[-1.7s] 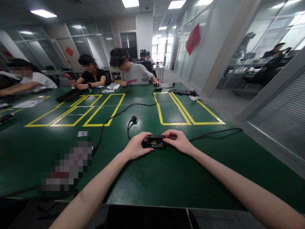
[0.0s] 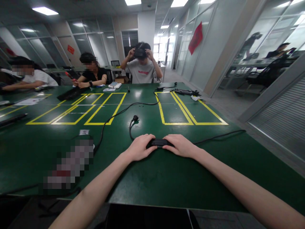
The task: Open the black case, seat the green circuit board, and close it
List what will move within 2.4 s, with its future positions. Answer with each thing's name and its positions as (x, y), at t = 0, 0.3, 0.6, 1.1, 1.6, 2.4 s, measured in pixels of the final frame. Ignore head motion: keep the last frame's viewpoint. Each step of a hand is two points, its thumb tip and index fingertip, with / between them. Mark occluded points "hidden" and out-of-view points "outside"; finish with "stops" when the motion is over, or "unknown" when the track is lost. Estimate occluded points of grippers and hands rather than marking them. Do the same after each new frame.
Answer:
black plastic case: (160, 142) (161, 144) (160, 144) (160, 145) (163, 147) (209, 112)
left hand: (156, 147)/(156, 142) (158, 147)/(159, 142) (159, 150)/(160, 142) (159, 150)/(158, 144) (160, 152)/(159, 146) (160, 155)/(162, 146)
right hand: (161, 147)/(162, 144) (162, 151)/(161, 144) (163, 149)/(165, 146) (161, 151)/(163, 146) (162, 155)/(164, 148) (204, 111)/(212, 116)

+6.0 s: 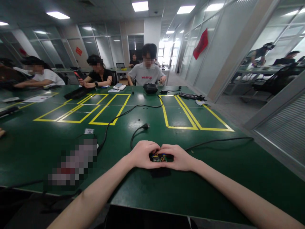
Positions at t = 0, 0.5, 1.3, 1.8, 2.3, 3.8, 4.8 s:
black plastic case: (161, 163) (163, 151) (162, 150) (161, 147) (163, 148) (161, 142) (161, 142)
green circuit board with power cord: (161, 158) (162, 148) (161, 149) (160, 146) (163, 151) (161, 146) (161, 146)
left hand: (165, 165)/(159, 154) (162, 165)/(162, 146) (159, 152)/(159, 146) (153, 147)/(154, 147) (153, 148)/(154, 149) (152, 140)/(153, 136) (153, 140)/(156, 137)
right hand: (159, 164)/(155, 158) (161, 152)/(158, 147) (160, 153)/(157, 145) (165, 148)/(163, 142) (174, 150)/(172, 151) (167, 138)/(166, 136) (167, 141)/(165, 135)

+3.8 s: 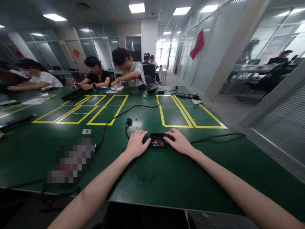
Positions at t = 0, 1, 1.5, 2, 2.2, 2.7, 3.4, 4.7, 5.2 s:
black plastic case: (158, 141) (158, 141) (157, 142) (158, 144) (159, 144) (161, 147) (163, 150) (206, 121) (205, 123)
green circuit board with power cord: (158, 144) (158, 144) (158, 144) hidden hidden hidden hidden hidden (202, 124)
left hand: (149, 139)/(150, 135) (150, 139)/(153, 136) (154, 150)/(152, 139) (154, 149)/(154, 141) (156, 148)/(156, 143) (158, 150)/(157, 145) (161, 153)/(160, 146) (159, 157)/(160, 148) (159, 157)/(160, 148)
right hand: (164, 137)/(163, 135) (164, 139)/(162, 134) (164, 142)/(162, 140) (163, 149)/(159, 141) (161, 149)/(159, 144) (160, 152)/(162, 149) (167, 157)/(164, 148) (200, 123)/(205, 122) (206, 121)/(207, 122)

